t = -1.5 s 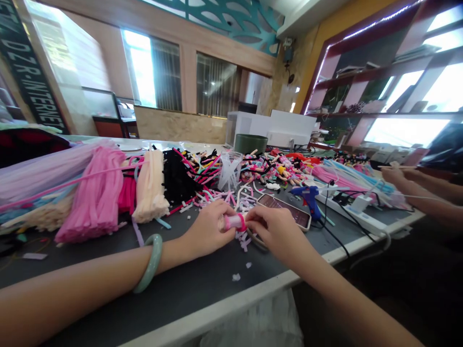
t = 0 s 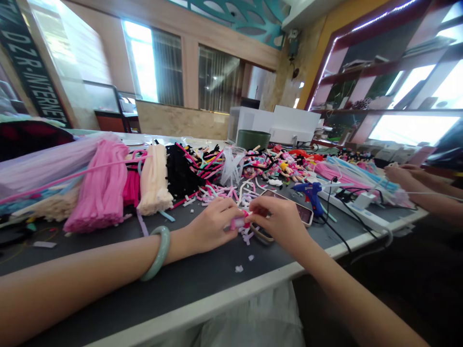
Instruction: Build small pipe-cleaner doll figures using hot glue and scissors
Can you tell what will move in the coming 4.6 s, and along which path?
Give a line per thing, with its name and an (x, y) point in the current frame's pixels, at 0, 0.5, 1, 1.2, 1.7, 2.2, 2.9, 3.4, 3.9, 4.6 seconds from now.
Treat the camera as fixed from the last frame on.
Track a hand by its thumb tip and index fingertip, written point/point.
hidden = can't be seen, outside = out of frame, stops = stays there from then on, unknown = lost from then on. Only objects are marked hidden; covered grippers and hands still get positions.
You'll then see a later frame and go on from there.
left hand: (235, 224)/(244, 219) (234, 219)/(244, 214) (236, 226)/(246, 225) (236, 229)/(243, 229) (239, 231)/(244, 231) (237, 232)/(245, 231) (240, 234)/(245, 235) (240, 230)/(243, 231) (239, 230)/(241, 234) (235, 228)/(237, 233)
right hand: (249, 217)/(250, 216) (247, 214)/(245, 218) (248, 218)/(251, 214) (248, 221)/(250, 216) (250, 223)/(245, 216) (249, 227)/(251, 220) (252, 233)/(252, 223) (250, 231)/(249, 219) (249, 229)/(248, 219) (247, 225)/(245, 220)

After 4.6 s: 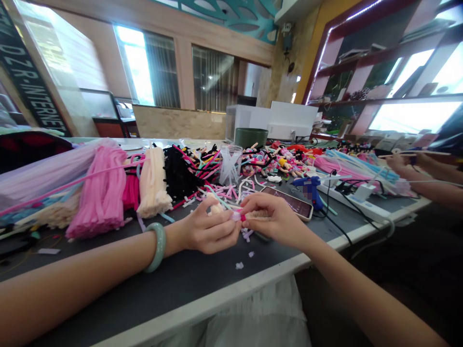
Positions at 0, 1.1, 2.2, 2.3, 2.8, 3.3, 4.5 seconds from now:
cream and pink pipe-cleaner doll: (237, 217) (239, 216) (240, 225) (241, 225) (239, 219) (242, 214) (255, 196)
left hand: (233, 226)/(235, 231) (235, 223)/(236, 228) (232, 229)/(233, 232) (233, 229)/(234, 230) (238, 223)/(242, 212) (233, 214)/(237, 216) (234, 206)/(231, 207)
right hand: (244, 223)/(242, 217) (246, 218)/(243, 213) (246, 220)/(241, 219) (245, 220)/(241, 218) (246, 216)/(242, 215) (248, 212)/(244, 210) (264, 194)/(262, 199)

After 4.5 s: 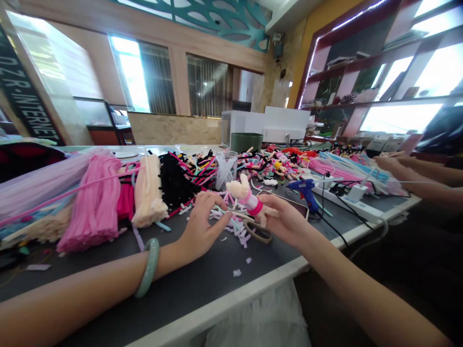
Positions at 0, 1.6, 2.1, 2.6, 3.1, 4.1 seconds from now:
cream and pink pipe-cleaner doll: (250, 201) (237, 210) (236, 210) (236, 203) (261, 197) (261, 207)
right hand: (259, 200)/(256, 205) (250, 218)/(246, 213) (249, 217)/(245, 212) (254, 210)/(251, 207) (269, 197)/(268, 198) (271, 207)/(272, 205)

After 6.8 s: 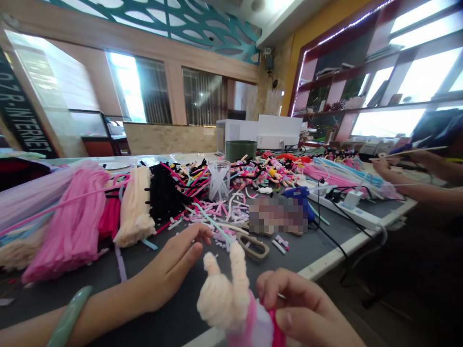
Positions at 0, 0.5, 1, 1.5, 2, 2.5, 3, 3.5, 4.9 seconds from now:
cream and pink pipe-cleaner doll: (250, 318) (238, 269) (239, 262) (219, 253) (215, 250) (215, 249) (214, 249) (224, 231) (228, 224)
left hand: (203, 241)/(213, 243) (236, 253)/(235, 256) (234, 247)/(228, 256) (212, 235)/(208, 252) (206, 234)/(202, 253) (207, 233)/(203, 251) (206, 235)/(201, 252) (215, 223)/(211, 232) (223, 229)/(220, 227)
right hand: (276, 322)/(271, 311) (251, 272)/(252, 269) (252, 267)/(249, 239) (307, 228)/(311, 216) (311, 229)/(310, 222) (312, 229)/(311, 222) (318, 223)/(321, 223) (263, 219)/(261, 216) (240, 230)/(238, 214)

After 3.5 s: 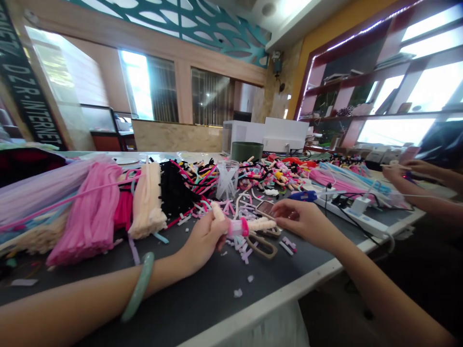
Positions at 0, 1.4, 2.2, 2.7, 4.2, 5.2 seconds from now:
cream and pink pipe-cleaner doll: (238, 227) (243, 221) (240, 222) (242, 223) (242, 216) (237, 214)
left hand: (230, 219)/(225, 228) (237, 225)/(233, 224) (244, 231)/(237, 212) (245, 232)/(242, 223) (245, 226)/(241, 223) (242, 223)/(232, 232)
right hand: (276, 219)/(273, 215) (254, 227)/(253, 213) (258, 229)/(249, 220) (257, 233)/(247, 224) (256, 226)/(269, 232) (312, 205)/(324, 213)

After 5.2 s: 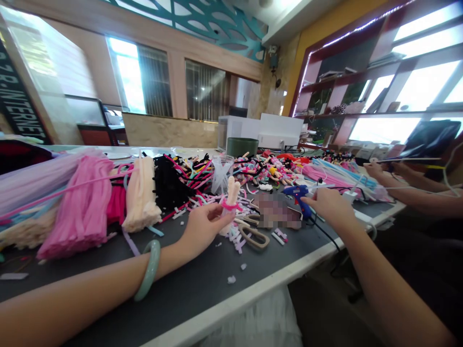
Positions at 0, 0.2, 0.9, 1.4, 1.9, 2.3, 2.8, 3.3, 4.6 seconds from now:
blue hot glue gun: (298, 194) (298, 194) (309, 182) (310, 176) (281, 202) (273, 206) (271, 205) (269, 209) (266, 216)
left hand: (235, 215)/(226, 223) (235, 215)/(228, 221) (239, 217)/(235, 216) (239, 218)/(236, 215) (238, 215)/(233, 224) (236, 215)/(235, 222) (236, 214)/(235, 222) (236, 214)/(231, 225) (234, 214)/(226, 226)
right hand: (302, 198)/(313, 205) (296, 201)/(307, 207) (305, 189)/(309, 192) (298, 186)/(298, 190) (278, 222)/(271, 215) (270, 222)/(270, 222) (269, 221)/(270, 222) (268, 223)/(278, 230) (270, 229)/(272, 229)

